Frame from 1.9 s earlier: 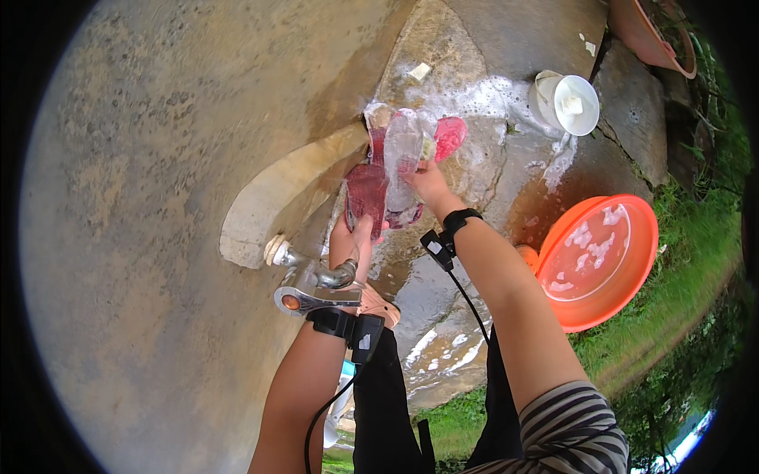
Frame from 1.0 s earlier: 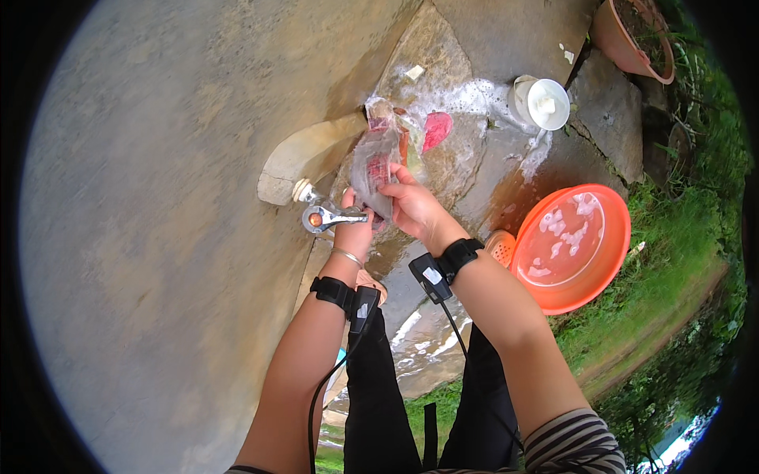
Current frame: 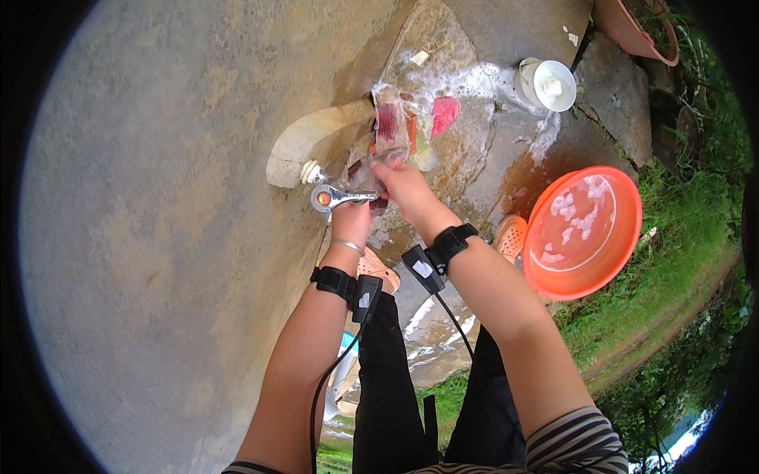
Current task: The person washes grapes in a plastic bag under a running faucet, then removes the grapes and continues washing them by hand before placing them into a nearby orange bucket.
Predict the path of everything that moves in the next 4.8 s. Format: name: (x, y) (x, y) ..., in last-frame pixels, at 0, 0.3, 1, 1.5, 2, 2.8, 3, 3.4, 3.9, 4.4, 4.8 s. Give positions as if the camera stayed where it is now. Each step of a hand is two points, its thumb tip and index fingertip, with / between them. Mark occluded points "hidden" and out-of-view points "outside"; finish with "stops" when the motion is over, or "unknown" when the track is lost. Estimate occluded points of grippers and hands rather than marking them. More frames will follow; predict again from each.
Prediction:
maroon insole: (359, 178) (354, 176) (358, 170) (361, 165) (353, 162) (361, 165) (373, 163) (362, 160) (358, 162) (365, 161) (359, 168)
grey insole: (375, 172) (359, 173) (368, 176) (383, 169) (372, 175) (388, 191) (382, 184) (376, 172) (375, 175) (380, 170) (374, 175)
left hand: (366, 187)/(364, 187) (353, 199)/(352, 191) (377, 179)/(370, 185) (371, 197)/(373, 198) (351, 182)/(356, 179) (357, 181)/(361, 171) (358, 179)/(368, 171) (355, 177)/(364, 171) (358, 172)/(368, 170) (362, 170)/(366, 165) (360, 176)/(361, 170)
right hand: (374, 166)/(371, 168) (380, 138)/(374, 145) (374, 133)/(366, 143) (387, 179)/(390, 177) (381, 211)/(371, 185) (394, 187)/(387, 183) (384, 187)/(381, 184) (382, 174)/(381, 167) (376, 170)/(378, 166) (371, 180)/(388, 167) (376, 182)/(377, 172)

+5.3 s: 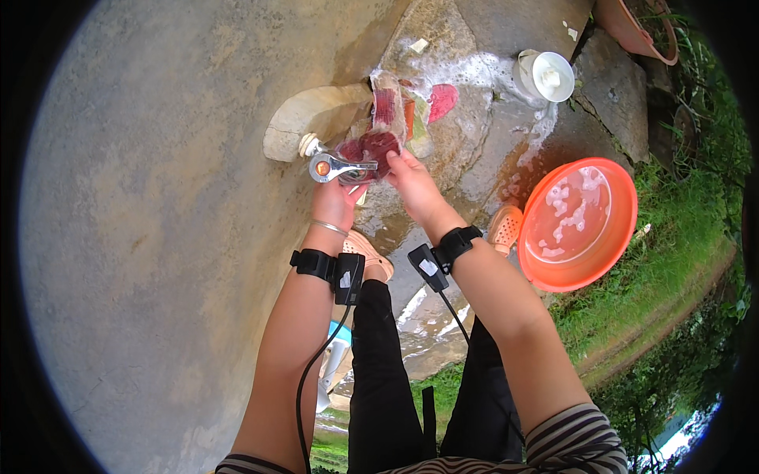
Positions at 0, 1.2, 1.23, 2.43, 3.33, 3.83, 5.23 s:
maroon insole: (369, 152) (361, 181) (359, 182) (357, 148) (339, 146) (351, 146) (359, 132)
tan insole with dark red side: (387, 107) (387, 107) (387, 107) (387, 107) (398, 116) (395, 125) (387, 169)
left hand: (339, 166)/(347, 153) (350, 162)/(353, 153) (351, 162)/(353, 152) (367, 148)/(361, 136) (349, 146)/(344, 132) (360, 149)/(363, 140) (381, 163)/(379, 167)
right hand: (387, 153)/(374, 149) (367, 176)/(357, 162) (366, 181)/(357, 163) (397, 167)/(400, 152) (396, 156)/(399, 152) (374, 163)/(374, 154) (380, 195)/(381, 165)

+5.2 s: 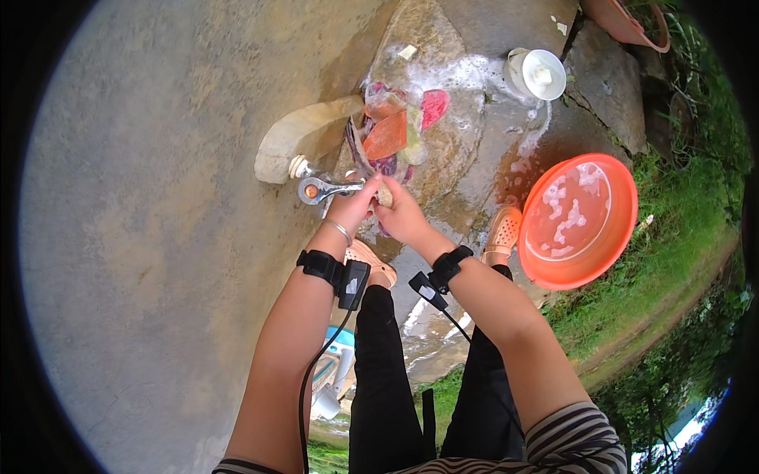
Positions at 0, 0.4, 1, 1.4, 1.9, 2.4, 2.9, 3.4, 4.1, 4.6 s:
tan insole with dark red side: (376, 186) (366, 170) (370, 159) (370, 176) (372, 163) (369, 155) (377, 174) (371, 174) (374, 173) (372, 194)
left hand: (376, 174)/(375, 177) (367, 176)/(364, 173) (377, 168)/(374, 169) (369, 172)/(360, 172) (350, 165)/(358, 168) (365, 167)/(384, 166) (351, 181)/(362, 181) (343, 183)/(349, 174) (363, 170)/(361, 163) (363, 183)/(371, 182)
right hand: (377, 206)/(377, 176) (380, 223)/(381, 195) (376, 166)/(378, 151) (372, 164)/(373, 151) (382, 152)/(374, 148) (379, 186)/(379, 161) (387, 179)/(381, 156) (387, 177)/(379, 158) (381, 177)/(376, 160) (386, 198)/(386, 182)

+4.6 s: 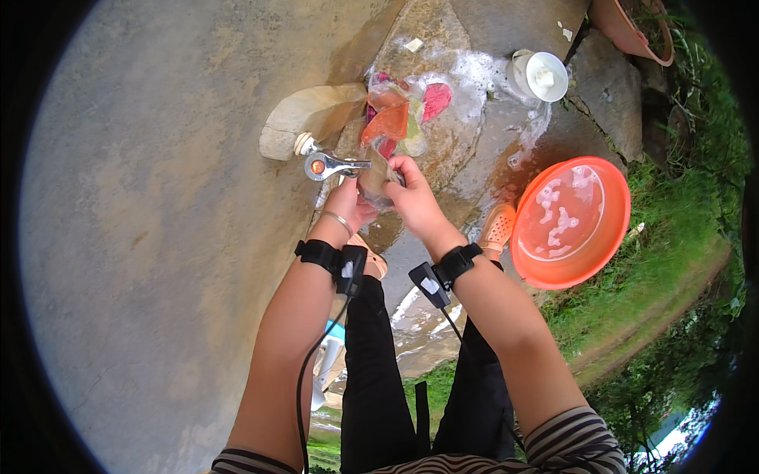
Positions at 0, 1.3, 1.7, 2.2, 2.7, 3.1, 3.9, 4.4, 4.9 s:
tan insole with dark red side: (376, 178) (367, 149) (366, 139) (365, 136) (350, 132) (343, 132) hidden hidden hidden
orange insole: (388, 118) (388, 118) (392, 108) (420, 135) (388, 137) (374, 139) (372, 149) (367, 155) (379, 175)
left hand: (362, 170)/(369, 170) (368, 162)/(360, 150) (367, 156)/(359, 141) (365, 150)/(357, 135) (362, 152)/(365, 142) (361, 147)/(362, 142) (380, 171)/(380, 168) (363, 164)/(361, 152) (367, 195)/(368, 179)
right hand: (386, 186)/(387, 169) (421, 152)/(415, 135) (408, 126)/(401, 106) (418, 163)/(416, 150) (394, 162)/(390, 136) (383, 157)/(380, 142) (376, 162)/(383, 122) (396, 167)/(411, 147) (390, 151)/(382, 152)

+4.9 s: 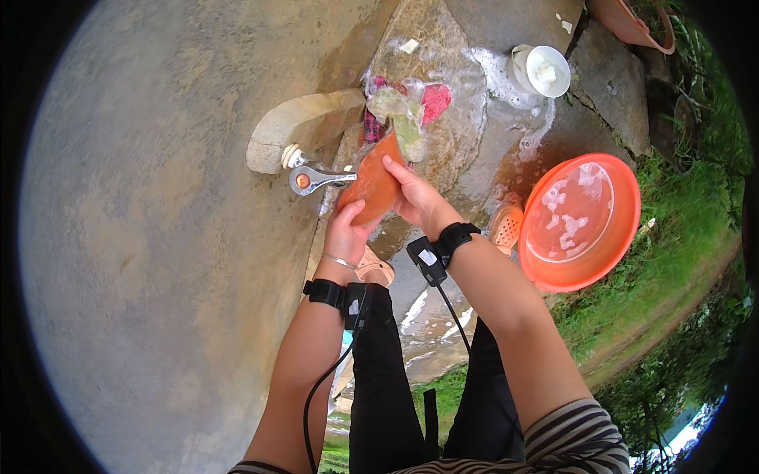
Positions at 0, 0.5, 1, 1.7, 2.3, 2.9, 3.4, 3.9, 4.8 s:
orange insole: (371, 184) (365, 176) (367, 172) (368, 168) (374, 165) (364, 146) (365, 140) (363, 141) (364, 150)
pale green insole: (398, 117) (398, 117) (398, 117) (398, 117) (398, 117) (398, 117) (398, 117) (403, 123) (423, 114)
left hand: (364, 203)/(365, 187) (359, 186)/(361, 177) (371, 160)/(366, 153) (367, 145)/(361, 158) (375, 162)/(368, 161) (359, 148)/(353, 145) (352, 149)/(356, 139) (349, 152)/(352, 139) (354, 157)/(358, 154)
right hand: (386, 157)/(378, 159) (370, 203)/(362, 173) (381, 200)/(386, 180) (379, 201)/(387, 180) (398, 188)/(403, 160) (404, 188)/(409, 177) (417, 168)/(421, 163) (412, 155)/(418, 152) (405, 149)/(406, 143)

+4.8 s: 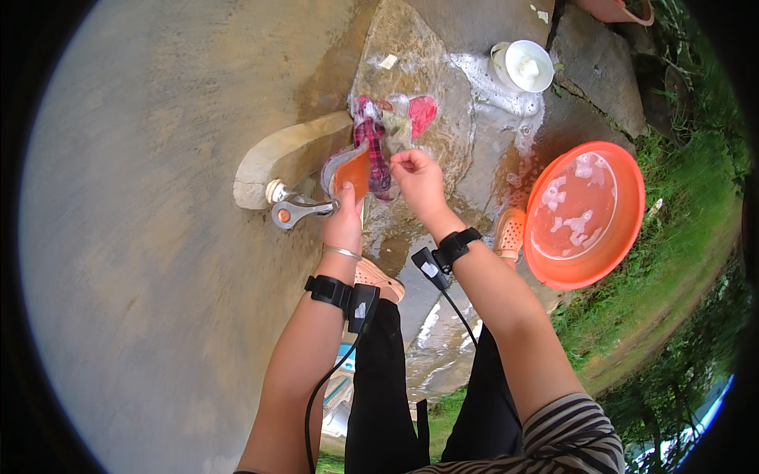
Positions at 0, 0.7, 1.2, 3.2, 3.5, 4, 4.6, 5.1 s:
orange insole: (351, 174) hidden hidden (341, 166) (341, 160) (335, 159) (336, 165) (326, 165)
pale green insole: (397, 133) (327, 179) (331, 183) (349, 192) (369, 184) (363, 193) (351, 191) (355, 164)
left hand: (343, 182)/(349, 177) (328, 204)/(333, 193) (323, 204)/(325, 196) (355, 188)/(368, 196) (370, 184)/(376, 187) (365, 181)/(371, 182) (353, 186)/(338, 178) (347, 176)/(332, 165)
right hand: (394, 167)/(394, 161) (338, 213)/(334, 198) (336, 214)/(341, 208) (372, 240)/(360, 205) (390, 244)/(374, 221) (399, 245)/(379, 225) (393, 218)/(390, 198) (408, 180)/(408, 172)

